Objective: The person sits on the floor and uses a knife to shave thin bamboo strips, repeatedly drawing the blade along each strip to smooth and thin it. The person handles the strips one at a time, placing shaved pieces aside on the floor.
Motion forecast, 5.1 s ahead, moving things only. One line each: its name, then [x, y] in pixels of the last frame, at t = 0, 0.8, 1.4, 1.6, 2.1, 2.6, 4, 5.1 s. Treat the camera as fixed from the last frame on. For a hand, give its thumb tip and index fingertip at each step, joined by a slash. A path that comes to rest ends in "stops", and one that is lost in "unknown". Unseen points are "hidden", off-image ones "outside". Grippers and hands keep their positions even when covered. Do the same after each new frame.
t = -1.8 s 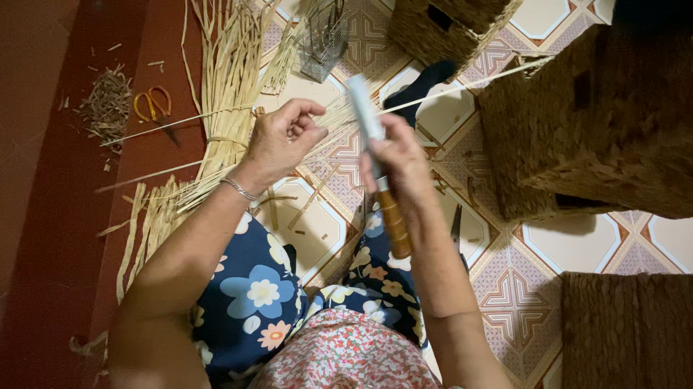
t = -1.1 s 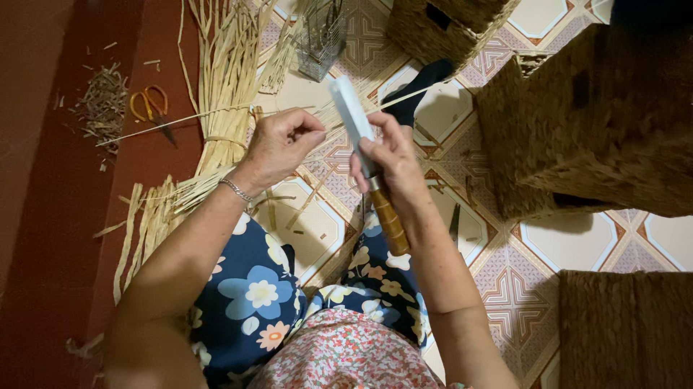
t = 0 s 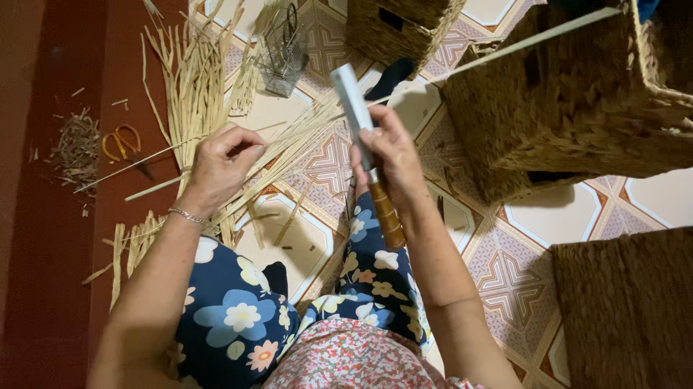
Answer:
wooden-handled knife: [368, 160] [501, 132] [334, 179] [318, 179] [341, 153] [364, 140] [440, 116] [345, 153]
thin bamboo strip: [363, 109] [336, 116] [293, 122] [283, 144] [353, 85] [364, 89] [410, 75] [185, 66]
left hand: [260, 148]/[261, 147] [235, 144]/[232, 143] [275, 139]/[279, 141] [278, 146]/[282, 143] [273, 144]/[274, 144] [287, 139]/[287, 137] [314, 135]/[318, 122] [212, 60]/[219, 60]
right hand: [359, 129]/[356, 115] [511, 97]/[521, 76] [324, 154]/[317, 120] [306, 155]/[300, 135] [328, 130]/[325, 111] [358, 113]/[354, 102] [446, 71]/[455, 54] [334, 119]/[323, 92]

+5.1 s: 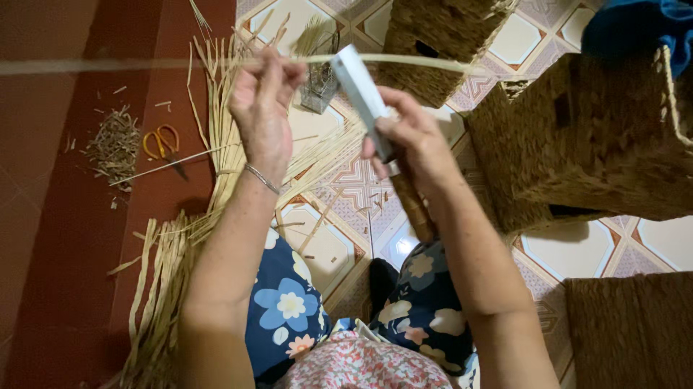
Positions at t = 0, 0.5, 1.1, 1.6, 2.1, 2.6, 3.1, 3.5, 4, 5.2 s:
wooden-handled knife: [386, 149] [362, 126] [375, 129] [351, 148] [410, 120] [456, 105] [365, 144] [405, 124] [450, 110] [401, 123]
thin bamboo strip: [254, 63] [411, 60] [361, 94] [335, 118] [305, 132] [287, 119] [320, 128] [303, 135] [286, 124] [265, 155]
left hand: [277, 60]/[283, 60] [303, 109]/[304, 104] [306, 131]/[304, 130] [318, 130]/[321, 125] [305, 133]/[306, 132] [289, 119]/[290, 120] [314, 132]/[318, 133] [302, 133]/[306, 134] [285, 126]/[290, 125] [303, 131]/[302, 132]
right hand: [380, 117]/[371, 95] [356, 91]/[346, 71] [372, 97]/[363, 89] [344, 123]/[337, 122] [409, 91]/[398, 90] [457, 69]/[451, 60] [357, 117]/[353, 112] [405, 96]/[402, 95] [454, 74]/[450, 70] [398, 94]/[394, 70]

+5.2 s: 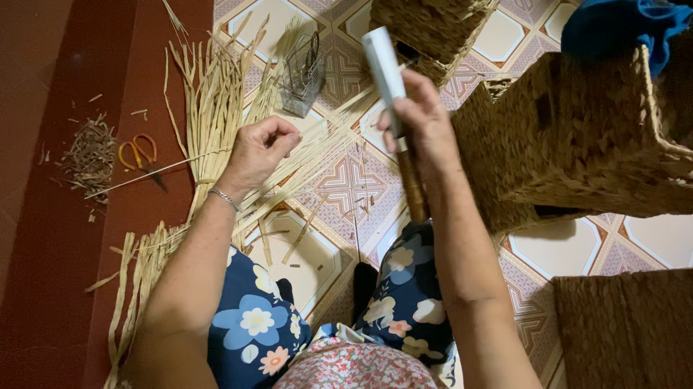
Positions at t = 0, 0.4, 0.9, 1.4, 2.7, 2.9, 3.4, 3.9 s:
wooden-handled knife: [397, 128] [362, 153] [381, 142] [370, 150] [393, 123] [396, 115] [392, 111] [396, 121]
thin bamboo strip: [260, 162] [269, 163] [258, 175] [272, 163] [170, 166] [157, 158] [149, 142] [172, 149]
left hand: [298, 137]/[297, 138] [302, 134]/[307, 139] [301, 141]/[305, 147] [304, 137]/[307, 142] [227, 138]/[231, 143] [203, 136]/[208, 139] [200, 136]/[205, 135] [246, 161]/[248, 164]
right hand: [394, 99]/[389, 74] [351, 129]/[344, 101] [378, 115]/[366, 101] [364, 124]/[358, 94] [388, 80]/[381, 75] [396, 87]/[388, 84] [394, 88]/[385, 82] [401, 97]/[390, 106]

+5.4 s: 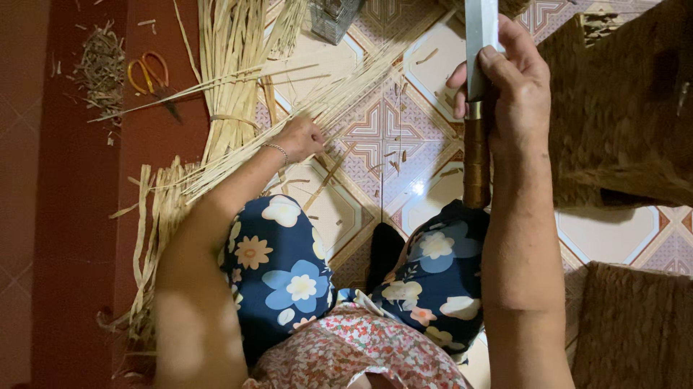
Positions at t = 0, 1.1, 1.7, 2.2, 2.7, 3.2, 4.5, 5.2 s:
wooden-handled knife: [476, 92] [435, 103] [433, 96] [413, 100] [384, 105] [431, 99] [431, 110] [539, 68]
thin bamboo strip: [306, 140] [225, 117] [212, 81] [281, 83] [357, 88] [320, 111] [329, 102] [278, 128]
left hand: [319, 148]/[317, 145] [259, 102]/[270, 100] [227, 68]/[234, 70] [219, 110]/[226, 105] [324, 136]/[316, 101] [318, 103]/[322, 97] [340, 92]/[344, 88] [269, 121]/[277, 123]
right hand: [487, 49]/[481, 16] [438, 69]/[428, 40] [423, 79]/[411, 53] [407, 77]/[402, 65] [379, 71]/[368, 56] [434, 62]/[427, 37] [430, 80]/[423, 42] [563, 22]/outside

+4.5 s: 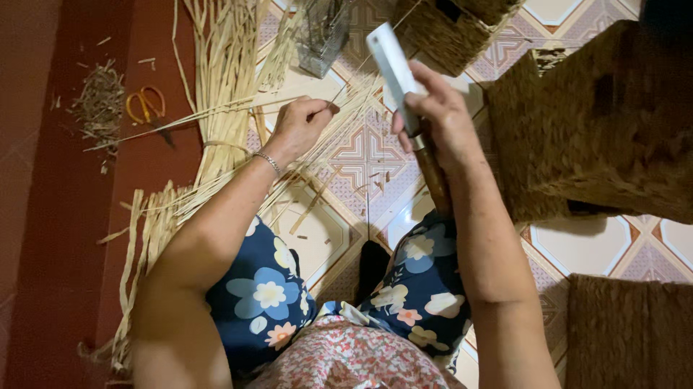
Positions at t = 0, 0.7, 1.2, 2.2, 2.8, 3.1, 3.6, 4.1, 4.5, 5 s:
wooden-handled knife: [413, 123] [507, 82] [350, 150] [356, 153] [397, 121] [361, 145] [407, 120] [363, 143] [412, 116] [384, 130]
thin bamboo strip: [319, 121] [272, 146] [324, 116] [331, 124] [336, 126] [346, 112] [330, 122] [350, 115] [332, 119] [336, 122]
left hand: [329, 111]/[333, 108] [263, 140]/[271, 142] [319, 124]/[325, 124] [326, 126]/[330, 122] [318, 133]/[320, 133] [330, 124]/[335, 122] [299, 131]/[302, 132] [332, 120]/[333, 121] [309, 128]/[308, 130] [317, 131]/[320, 129]
right hand: [409, 96]/[401, 64] [523, 41]/[525, 14] [334, 125]/[325, 105] [346, 126]/[339, 116] [396, 89]/[399, 90] [351, 117]/[354, 110] [411, 87]/[416, 83] [360, 115]/[362, 111] [418, 86]/[423, 79] [386, 103]/[387, 98]

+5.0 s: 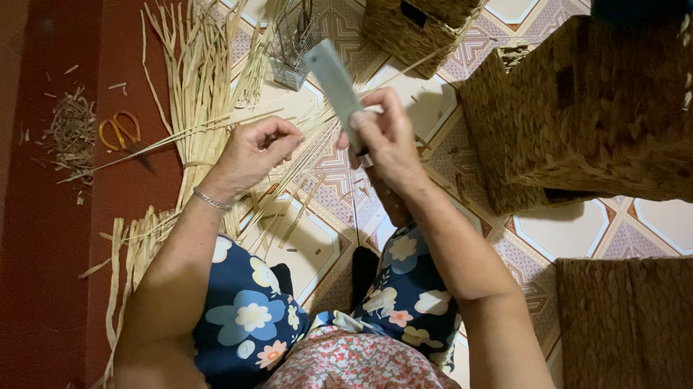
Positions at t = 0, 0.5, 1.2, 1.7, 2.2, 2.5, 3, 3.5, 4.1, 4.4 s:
wooden-handled knife: [358, 138] [435, 109] [342, 161] [349, 156] [363, 144] [385, 130] [374, 136] [422, 122] [477, 96] [373, 145]
thin bamboo strip: [312, 134] [262, 146] [309, 133] [306, 137] [310, 138] [295, 141] [300, 138] [286, 136] [242, 129] [297, 121]
left hand: [294, 145]/[297, 142] [259, 138]/[261, 139] [306, 132]/[312, 131] [310, 139]/[315, 141] [306, 142]/[313, 142] [290, 144]/[300, 145] [300, 142]/[303, 141] [255, 146]/[258, 146] [240, 136]/[242, 133] [286, 131]/[292, 126]
right hand: [358, 112]/[359, 107] [447, 77]/[454, 71] [328, 136]/[320, 120] [338, 131]/[333, 113] [356, 119]/[353, 114] [385, 101]/[385, 97] [371, 110]/[372, 106] [431, 90]/[432, 88] [494, 66]/[491, 65] [370, 119]/[367, 89]

